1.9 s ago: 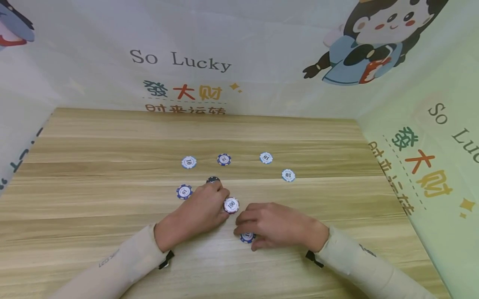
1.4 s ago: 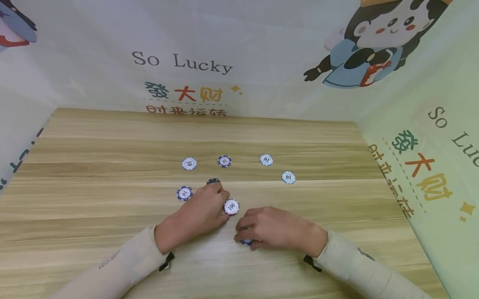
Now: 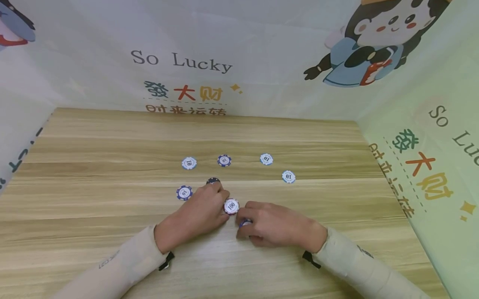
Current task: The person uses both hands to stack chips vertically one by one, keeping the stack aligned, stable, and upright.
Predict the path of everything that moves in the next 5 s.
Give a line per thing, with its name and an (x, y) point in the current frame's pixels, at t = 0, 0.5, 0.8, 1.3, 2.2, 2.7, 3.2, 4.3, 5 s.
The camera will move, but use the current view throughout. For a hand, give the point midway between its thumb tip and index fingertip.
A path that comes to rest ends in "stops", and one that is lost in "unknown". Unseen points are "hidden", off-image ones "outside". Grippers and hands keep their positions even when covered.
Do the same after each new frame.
dark blue and white poker chip: (245, 225) (244, 217) (240, 212) (234, 208) stops
left hand: (223, 202) (223, 202) (222, 202) (222, 202) (221, 201) (221, 201) (221, 201) (216, 196) (200, 187)
right hand: (239, 229) (237, 218) (232, 213) (226, 208) (223, 206) (223, 206) (223, 207) (257, 190) (249, 195)

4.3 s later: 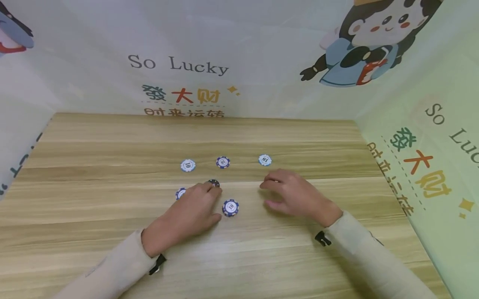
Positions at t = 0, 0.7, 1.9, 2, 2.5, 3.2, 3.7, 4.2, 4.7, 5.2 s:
black 100 poker chip: (213, 184) (213, 184) (214, 186) (214, 186) (214, 187) (213, 190) (217, 196) (226, 203) (230, 205) (231, 206)
left hand: (215, 198) (199, 189) (215, 182) (215, 182) (213, 183) (210, 188) (215, 194) (225, 200) (229, 201) (230, 202)
right hand: (256, 191) (248, 196) (228, 201) (228, 201) (227, 202) (228, 204) (230, 203) stops

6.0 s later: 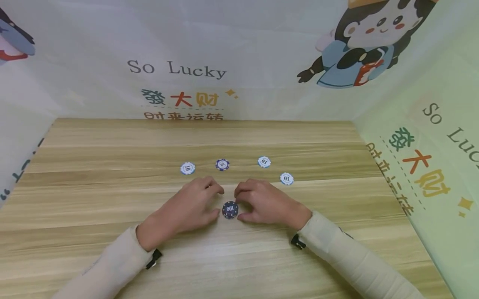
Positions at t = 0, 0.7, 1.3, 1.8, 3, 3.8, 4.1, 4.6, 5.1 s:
dark blue and white poker chip: (183, 197) (183, 197) (185, 200) (186, 200) (190, 196) (204, 197) (210, 200) (222, 203) (229, 207)
left hand: (216, 198) (191, 193) (191, 194) (189, 194) (187, 192) (200, 194) (207, 196) (219, 198) (227, 202)

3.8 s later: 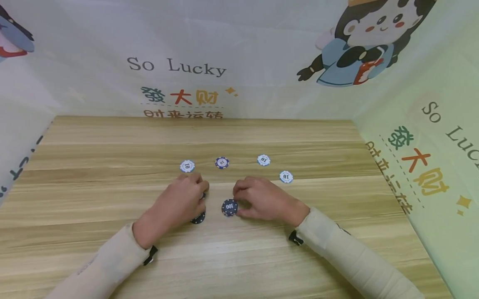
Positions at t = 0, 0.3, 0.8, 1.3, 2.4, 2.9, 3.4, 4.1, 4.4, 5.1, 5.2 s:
dark blue and white poker chip: (204, 195) (210, 197) (221, 201) (228, 205) stops
black 100 poker chip: (198, 218) (198, 218) (198, 218) (198, 218) (198, 218) (198, 218) (198, 218) (200, 217) (201, 217) (202, 210) (203, 208)
left hand: (200, 192) (207, 194) (218, 196) (226, 200) (228, 201) (207, 202) (200, 210) (197, 211) (196, 211) (197, 204) (198, 203)

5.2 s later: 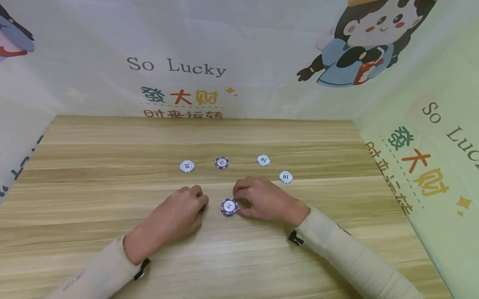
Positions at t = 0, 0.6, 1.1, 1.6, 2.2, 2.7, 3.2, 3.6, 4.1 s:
black 100 poker chip: (203, 208) (217, 206) (229, 206) stops
left hand: (198, 203) (212, 202) (224, 201) (228, 202) (227, 202) (221, 203) stops
right hand: (231, 202) (231, 202) (231, 201) (231, 200) (230, 201) (230, 201) (230, 202) (239, 195) (260, 190)

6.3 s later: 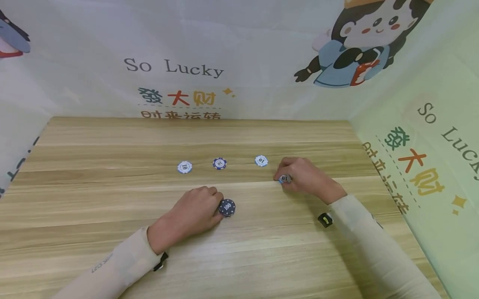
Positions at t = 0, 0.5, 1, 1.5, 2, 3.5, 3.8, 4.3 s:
light blue 10 poker chip: (284, 179) (283, 179) (278, 182) (270, 185) (259, 190) (228, 207) stops
right hand: (271, 179) (271, 180) (267, 182) (258, 186) (248, 189) (220, 204) stops

